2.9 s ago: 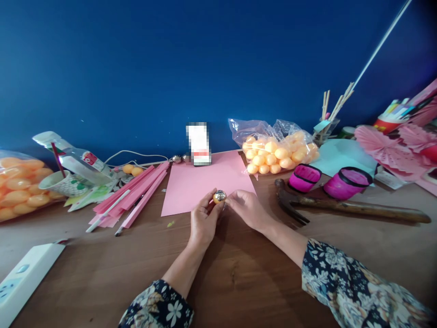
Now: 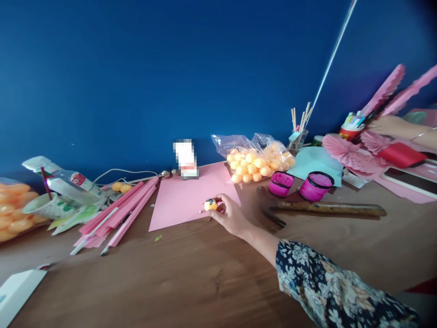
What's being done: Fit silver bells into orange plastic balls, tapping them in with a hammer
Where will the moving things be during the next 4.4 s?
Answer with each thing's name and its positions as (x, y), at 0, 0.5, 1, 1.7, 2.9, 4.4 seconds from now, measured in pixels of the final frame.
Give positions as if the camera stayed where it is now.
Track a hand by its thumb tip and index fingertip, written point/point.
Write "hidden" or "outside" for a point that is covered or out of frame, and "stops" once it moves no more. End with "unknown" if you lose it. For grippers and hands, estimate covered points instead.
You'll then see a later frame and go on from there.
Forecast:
orange plastic ball with silver cap: (210, 205) (211, 205) (210, 204) (210, 207) (190, 213) (191, 209)
right hand: (210, 210)/(212, 200) (211, 211)/(213, 201) (211, 211)/(212, 200) (212, 212)/(212, 202) (216, 209)/(211, 205) (215, 209)/(211, 209)

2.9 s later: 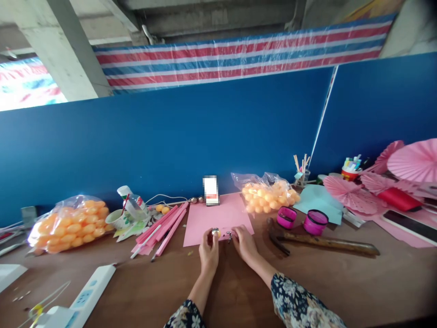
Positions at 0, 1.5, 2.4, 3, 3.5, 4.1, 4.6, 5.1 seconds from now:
orange plastic ball with silver cap: (216, 234) (216, 232) (217, 233) (215, 234) (213, 234) (214, 235) (219, 232) (224, 231)
left hand: (216, 233)/(213, 229) (216, 234)/(214, 225) (217, 232)/(215, 227) (221, 235)/(215, 226) (217, 234)/(212, 227) (218, 235)/(211, 226) (222, 230)/(217, 224) (225, 232)/(221, 223)

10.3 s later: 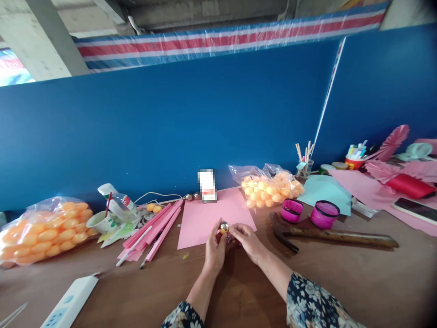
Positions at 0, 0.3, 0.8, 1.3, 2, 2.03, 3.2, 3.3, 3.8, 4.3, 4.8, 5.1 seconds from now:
right hand: (231, 228)/(230, 233) (231, 228)/(230, 234) (232, 229)/(230, 233) (232, 229)/(231, 233) (232, 227)/(232, 230) (232, 227)/(232, 230) (229, 232)/(228, 224) stops

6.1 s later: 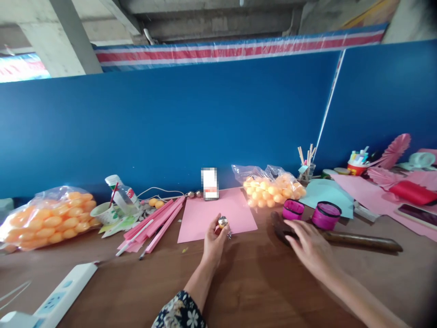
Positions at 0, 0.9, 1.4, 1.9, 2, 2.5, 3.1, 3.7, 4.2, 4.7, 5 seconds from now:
claw hammer with wooden handle: (329, 238) (329, 256) (305, 270) (282, 265) (281, 263) (278, 263) (275, 262) (274, 262) (276, 261) (277, 266) (304, 263)
left hand: (227, 226)/(220, 213) (226, 223)/(225, 219) (228, 225)/(225, 216) (229, 226)/(227, 217) (228, 225)/(227, 217) (226, 223)/(227, 215) (227, 223)/(228, 219) (226, 223)/(228, 217) (225, 222)/(229, 221) (224, 223)/(232, 225) (219, 221)/(224, 222)
right hand: (290, 236)/(285, 222) (299, 238)/(300, 240) (280, 245)/(280, 252) (258, 240)/(262, 247) (257, 237)/(262, 245) (255, 235)/(258, 240) (254, 234)/(257, 239) (253, 235)/(257, 241) (255, 234)/(259, 240) (257, 235)/(258, 241) (275, 235)/(273, 235)

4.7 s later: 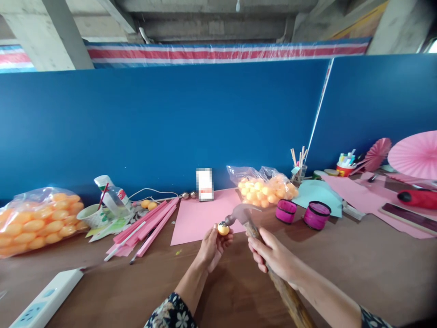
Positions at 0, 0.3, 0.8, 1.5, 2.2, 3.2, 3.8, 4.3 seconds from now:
orange plastic ball with silver cap: (223, 229) (217, 224) (215, 223) (203, 221) (206, 223) (218, 223) (222, 224) (223, 224)
claw hammer with wooden handle: (270, 265) (297, 261) (329, 265) (325, 247) stops
left hand: (218, 223)/(227, 226) (214, 222)/(218, 223) (212, 222)/(215, 222) (200, 220)/(203, 219) (203, 221)/(205, 218) (219, 225)/(214, 217) (222, 227)/(218, 219) (224, 228)/(220, 219)
right hand: (251, 235)/(252, 241) (268, 235)/(267, 235) (295, 245)/(289, 238) (289, 233)/(282, 222) (219, 223)/(219, 227) (227, 227)/(226, 229) stops

